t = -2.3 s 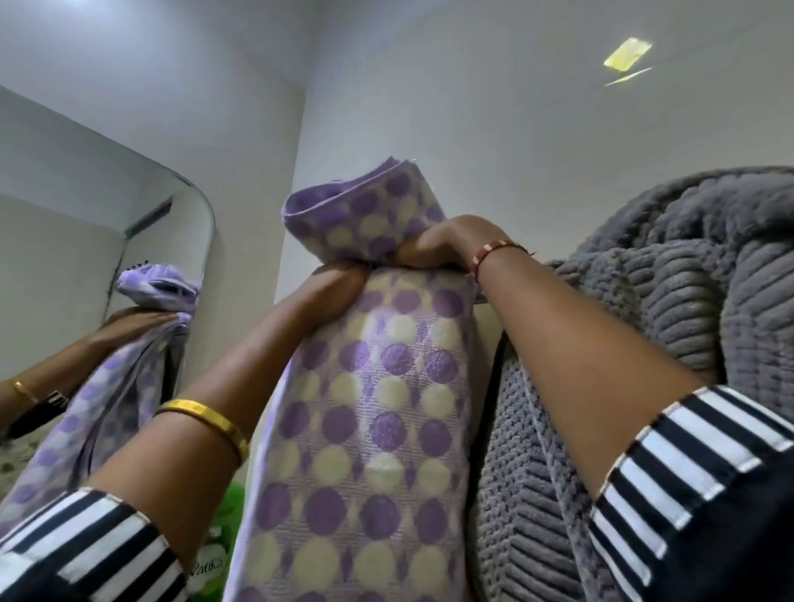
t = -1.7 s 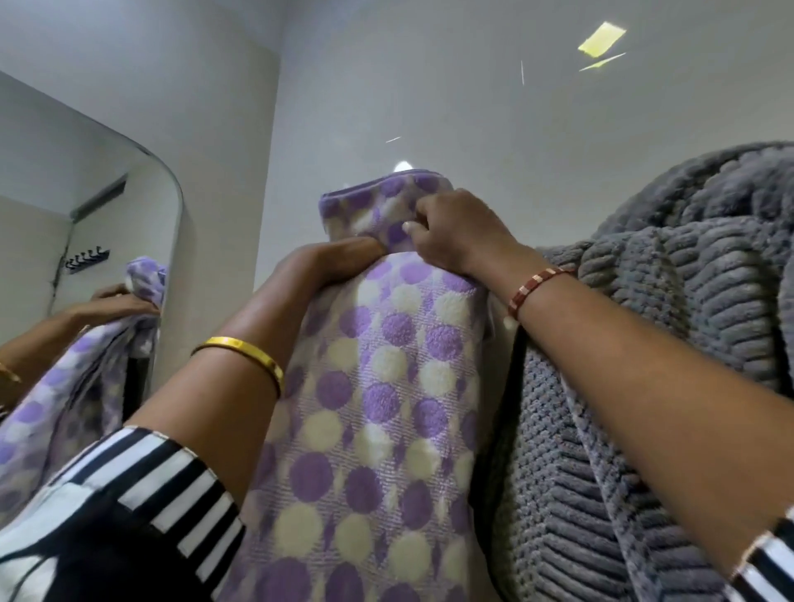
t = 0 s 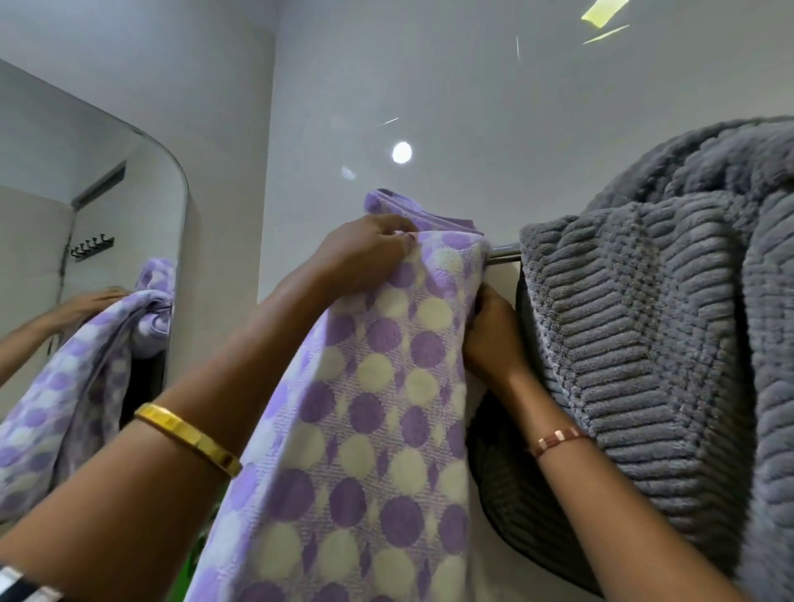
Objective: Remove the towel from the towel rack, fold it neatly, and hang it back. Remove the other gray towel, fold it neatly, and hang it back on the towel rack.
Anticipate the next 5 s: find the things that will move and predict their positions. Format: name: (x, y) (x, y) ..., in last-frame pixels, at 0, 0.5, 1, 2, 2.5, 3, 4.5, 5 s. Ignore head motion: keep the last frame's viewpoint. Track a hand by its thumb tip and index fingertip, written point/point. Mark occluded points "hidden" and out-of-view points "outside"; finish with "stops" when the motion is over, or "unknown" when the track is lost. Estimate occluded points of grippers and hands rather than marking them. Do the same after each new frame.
purple polka-dot towel: (366, 416) (370, 419) (388, 434) (362, 409) stops
gray ribbed towel: (658, 348) (658, 348) (658, 348) (757, 403) (770, 407) (721, 425) (639, 424) (699, 525)
right hand: (441, 310)/(452, 298) (456, 343)/(464, 321) (451, 372)/(465, 403) (581, 205)/(547, 204) (710, 196)/(785, 141) (772, 249)/outside (682, 272)/(748, 223) (687, 402)/(708, 353)

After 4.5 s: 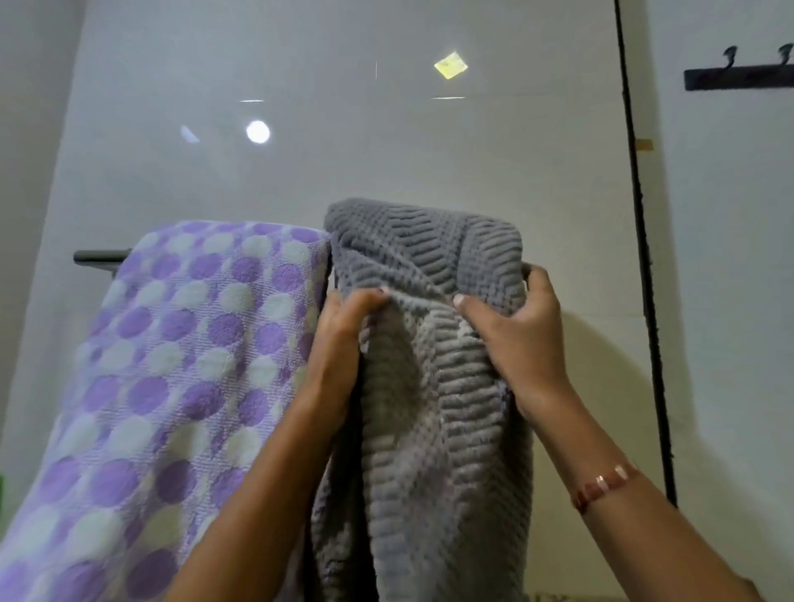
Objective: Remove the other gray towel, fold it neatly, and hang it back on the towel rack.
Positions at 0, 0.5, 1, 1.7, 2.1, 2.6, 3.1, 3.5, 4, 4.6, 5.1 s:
gray ribbed towel: (428, 397) (454, 463) outside outside outside outside outside outside outside outside outside
left hand: (393, 290)/(398, 283) (423, 396)/(415, 374) (485, 563)/(450, 495) outside outside outside outside outside outside outside outside
right hand: (456, 289)/(493, 263) (446, 375)/(464, 344) (505, 538)/(523, 505) outside outside outside outside outside outside outside outside

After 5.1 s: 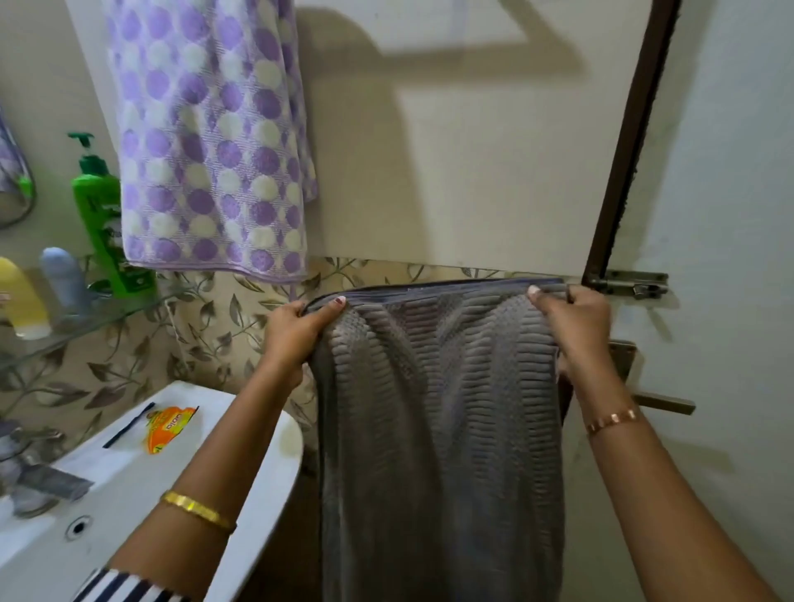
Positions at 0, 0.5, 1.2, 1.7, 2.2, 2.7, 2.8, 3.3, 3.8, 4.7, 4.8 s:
gray ribbed towel: (440, 441) (439, 393) (429, 317) (414, 145) outside (379, 46) (372, 44) (366, 43) (363, 57) (361, 86) (364, 91)
left hand: (342, 300)/(339, 304) (490, 290)/(465, 243) (383, 185)/(377, 160) (392, 110)/(381, 76) outside outside outside outside outside outside outside
right hand: (531, 286)/(534, 288) (458, 226)/(469, 215) (469, 203)/(476, 212) (392, 142)/(460, 26) outside outside outside outside outside outside outside

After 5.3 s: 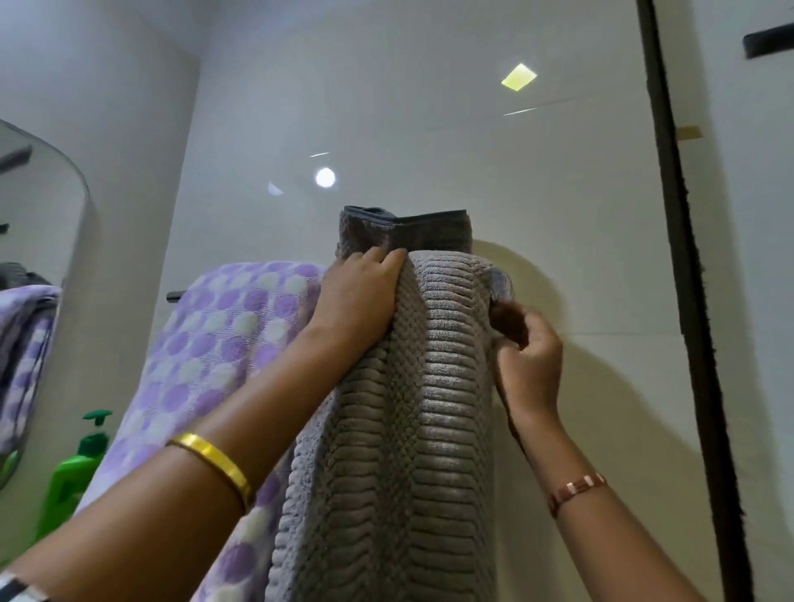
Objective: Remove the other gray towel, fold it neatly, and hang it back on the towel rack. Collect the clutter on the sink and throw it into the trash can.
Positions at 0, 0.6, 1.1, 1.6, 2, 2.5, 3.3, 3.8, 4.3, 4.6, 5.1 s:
gray ribbed towel: (397, 416) (379, 415) (394, 449) (371, 466) (398, 485) (407, 481) (396, 478) (400, 463) stops
left hand: (396, 266)/(399, 237) (420, 253)/(414, 258) (433, 303)/(406, 255) (423, 281)/(407, 251) (442, 369)/(398, 299) (440, 395)/(409, 334) (381, 517)/(327, 471) (372, 562)/(305, 497) outside outside outside
right hand: (498, 334)/(496, 302) (439, 335)/(449, 315) (452, 366)/(438, 347) (451, 405)/(449, 412) (471, 458)/(467, 467) (512, 353)/(504, 392) (432, 479)/(471, 461) (458, 546)/(497, 473) outside outside outside

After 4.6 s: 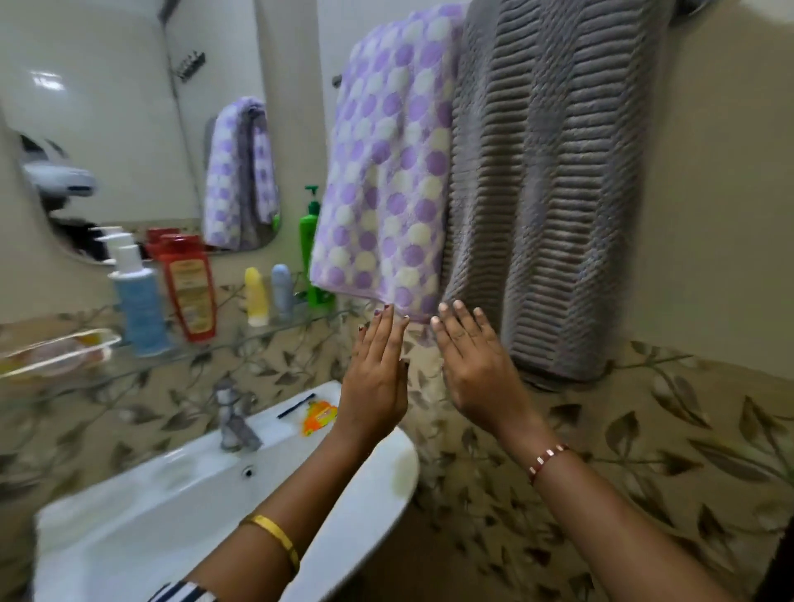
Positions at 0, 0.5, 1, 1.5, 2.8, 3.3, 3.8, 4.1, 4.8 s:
clear plastic package with orange label: (56, 355) (56, 355) (7, 365) (56, 335) (182, 476) (197, 487) (203, 507) (208, 504) outside
orange wrapper with black strip: (318, 416) (318, 416) (318, 416) (318, 416) (318, 416) (316, 409) (301, 410) (288, 441) outside
left hand: (404, 357)/(403, 317) (164, 351)/(155, 310) outside (1, 385)/outside (139, 508)/(159, 496) (178, 505)/(194, 489) (194, 517)/(206, 509) (198, 522)/(207, 505) outside
right hand: (454, 357)/(444, 318) (247, 348)/(248, 313) (54, 349)/(39, 320) (70, 308)/(66, 305) (189, 476)/(178, 478) (295, 443)/(308, 406) (310, 419)/(301, 418) (291, 436)/(282, 432) outside

